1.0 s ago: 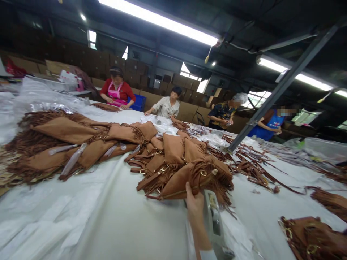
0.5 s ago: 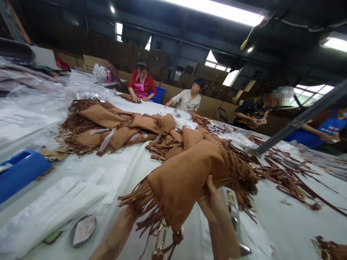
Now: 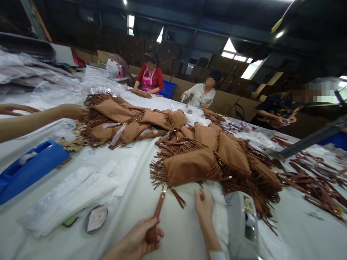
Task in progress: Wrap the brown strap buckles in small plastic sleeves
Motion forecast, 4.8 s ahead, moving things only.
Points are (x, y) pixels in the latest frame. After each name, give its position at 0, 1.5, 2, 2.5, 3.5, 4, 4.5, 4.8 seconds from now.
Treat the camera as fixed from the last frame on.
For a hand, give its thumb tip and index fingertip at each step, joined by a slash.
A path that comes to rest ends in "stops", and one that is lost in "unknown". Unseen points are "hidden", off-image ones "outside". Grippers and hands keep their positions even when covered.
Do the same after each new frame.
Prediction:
long clear plastic sleeve: hidden hidden (87, 185) (110, 222) (130, 252) outside outside outside
left hand: (158, 216)/(159, 222) (88, 178)/(85, 182) (87, 178)/(85, 186) (128, 200)/(127, 206) (149, 233)/(144, 237) (148, 240)/(142, 250) (156, 231)/(154, 242) (150, 238)/(146, 257)

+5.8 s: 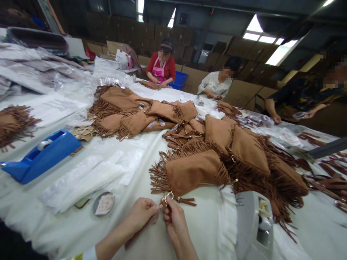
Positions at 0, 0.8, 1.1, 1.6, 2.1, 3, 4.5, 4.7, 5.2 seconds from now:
brown fringed pouch with wrist strap: (192, 171) (193, 173) (193, 172) (193, 174) (192, 175) (191, 177) (191, 178) (191, 179) (189, 181)
long clear plastic sleeve: (142, 230) (141, 230) (145, 230) (143, 228) (142, 223) (146, 222) (146, 226) (146, 228) (145, 232)
left hand: (162, 205)/(158, 216) (161, 213)/(155, 220) (169, 207)/(167, 215) (171, 207)/(164, 215) (173, 204)/(167, 206) (172, 192)/(167, 198) (168, 192)/(166, 197) (168, 193)/(166, 199) (162, 208)/(158, 215)
right hand: (167, 195)/(164, 201) (169, 196)/(166, 201) (168, 197)/(164, 205) (174, 194)/(171, 202) (179, 195)/(179, 202) (180, 194)/(179, 204) (173, 201)/(166, 208) (167, 202)/(164, 213) (161, 206)/(159, 217)

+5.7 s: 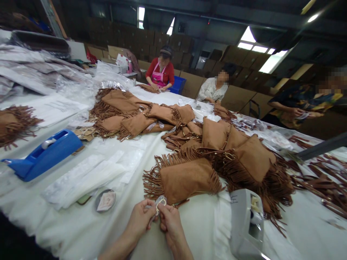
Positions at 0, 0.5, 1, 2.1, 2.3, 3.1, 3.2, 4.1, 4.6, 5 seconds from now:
long clear plastic sleeve: (146, 226) (153, 220) (140, 236) (154, 223) (153, 224) (151, 225) (152, 225) (150, 229) (149, 230) (156, 225)
piece of clear tape: hidden hidden hidden (265, 255) outside (166, 226) (162, 219) (158, 220) (159, 221) (160, 219)
left hand: (158, 204)/(157, 207) (157, 219)/(166, 214) (158, 218)/(158, 223) (160, 219)/(156, 221) (160, 220)/(155, 221) (162, 219)/(161, 217) (162, 220)/(162, 218) (159, 211)/(156, 215) (161, 212)/(157, 219) (160, 214)/(159, 218)
right hand: (159, 201)/(160, 211) (164, 199)/(163, 215) (164, 199)/(161, 213) (272, 252)/(262, 254) outside (170, 222)/(168, 232) (164, 217)/(162, 229) (160, 214)/(162, 227) (165, 219)/(164, 228) (163, 220)/(163, 215)

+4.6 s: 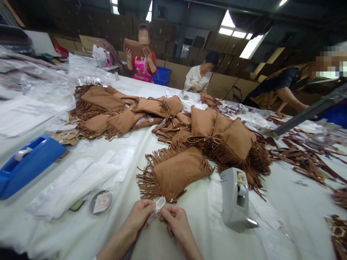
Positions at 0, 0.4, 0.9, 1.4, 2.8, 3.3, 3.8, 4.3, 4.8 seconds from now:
long clear plastic sleeve: (149, 220) (155, 214) (144, 230) (138, 221) (138, 199) stops
small clear plastic sleeve: hidden hidden hidden hidden (126, 154) (141, 177) (162, 199) (144, 214) (140, 228)
left hand: (159, 201)/(156, 209) (158, 203)/(158, 207) (161, 209)/(162, 208) (153, 201)/(152, 198) (130, 157)/(129, 158) (142, 174)/(143, 181) (161, 200)/(160, 208) (151, 209)/(146, 212) (148, 218)/(144, 225)
right hand: (164, 206)/(163, 215) (162, 208)/(161, 203) (166, 201)/(160, 195) (173, 212)/(176, 210) unknown

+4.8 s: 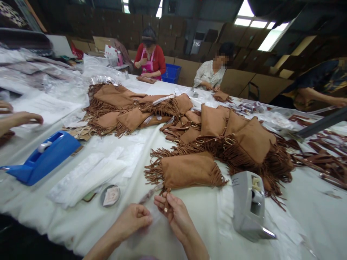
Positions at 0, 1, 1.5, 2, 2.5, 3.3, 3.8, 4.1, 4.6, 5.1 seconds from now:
brown fringed pouch with wrist strap: (188, 170) (188, 169) (188, 169) (187, 170) (187, 169) (187, 169) (186, 170) (187, 171) (185, 173) (184, 176)
small clear plastic sleeve: (146, 225) (158, 214) (159, 209) (158, 214) (148, 222) (152, 216) (153, 212) (154, 209) (158, 211) (159, 219)
left hand: (155, 216)/(150, 223) (162, 207)/(159, 214) (162, 209)/(158, 215) (157, 216)/(153, 220) (150, 218)/(147, 226) (157, 213)/(153, 218) (160, 204)/(155, 213) (161, 201)/(157, 211) (168, 196)/(168, 204) (165, 202)/(162, 207)
right hand: (168, 192)/(163, 195) (162, 192)/(158, 195) (160, 192)/(158, 201) (157, 199)/(159, 202) (161, 194)/(160, 194) (157, 196)/(157, 198) (167, 183)/(164, 192) (166, 180)/(166, 187) (167, 186)/(169, 198) (167, 199)/(167, 211)

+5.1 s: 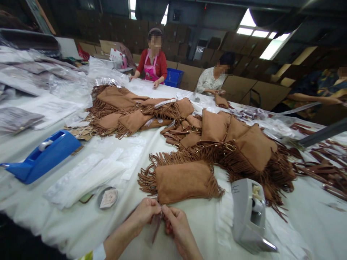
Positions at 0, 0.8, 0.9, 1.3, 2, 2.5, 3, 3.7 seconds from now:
brown fringed pouch with wrist strap: (183, 181) (181, 184) (181, 184) (180, 184) (181, 186) (179, 188) (177, 190) (180, 185)
small clear plastic sleeve: (156, 225) (153, 211) (154, 211) (153, 210) (155, 213) (156, 216) stops
piece of clear tape: hidden hidden hidden hidden hidden (267, 241) outside (161, 217)
left hand: (163, 208)/(160, 212) (155, 207)/(154, 210) (154, 210)/(155, 212) (152, 211)/(155, 214) (158, 209)/(152, 220) unknown
right hand: (165, 204)/(165, 217) (155, 205)/(155, 215) (155, 205)/(155, 215) (155, 203)/(154, 214) (196, 208)/(191, 212) (273, 239)/(264, 237) outside (163, 216)/(162, 226)

